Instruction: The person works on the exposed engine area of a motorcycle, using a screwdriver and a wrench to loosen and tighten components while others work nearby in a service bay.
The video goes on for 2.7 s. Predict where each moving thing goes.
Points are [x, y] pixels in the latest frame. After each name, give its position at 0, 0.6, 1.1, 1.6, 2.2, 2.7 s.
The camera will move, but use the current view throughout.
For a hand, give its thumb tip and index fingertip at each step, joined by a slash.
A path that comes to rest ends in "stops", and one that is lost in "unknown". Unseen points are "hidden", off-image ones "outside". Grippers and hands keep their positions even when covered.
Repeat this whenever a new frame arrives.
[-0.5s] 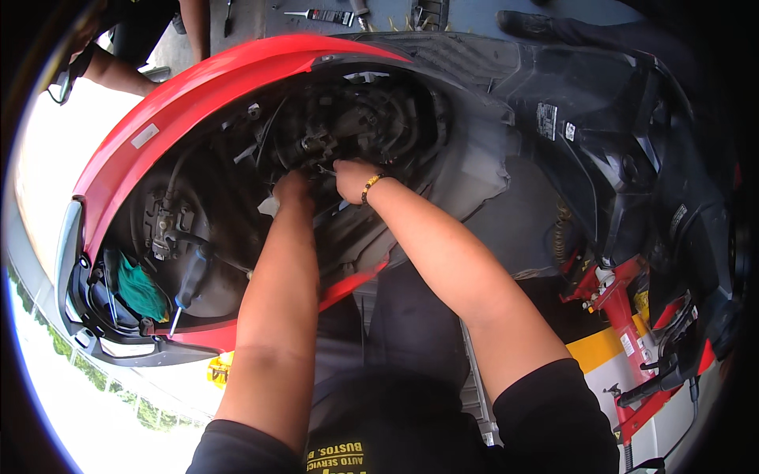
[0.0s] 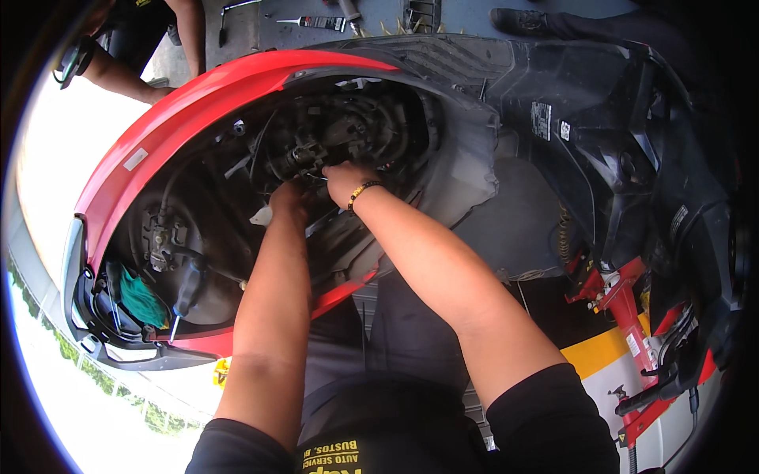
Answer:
small silver wrench: [318, 177] [320, 179] [321, 180] [329, 178] [338, 176] [316, 177]
left hand: [296, 173]/[297, 176] [294, 175]/[299, 177] [294, 173]/[300, 182] [298, 171]/[299, 178] [321, 173]/[307, 181] [316, 172]/[315, 166]
right hand: [337, 178]/[329, 177] [324, 189]/[323, 187] [344, 189]/[346, 190] [320, 169]/[319, 166] [349, 181]/[348, 179] [311, 152]/[310, 144]

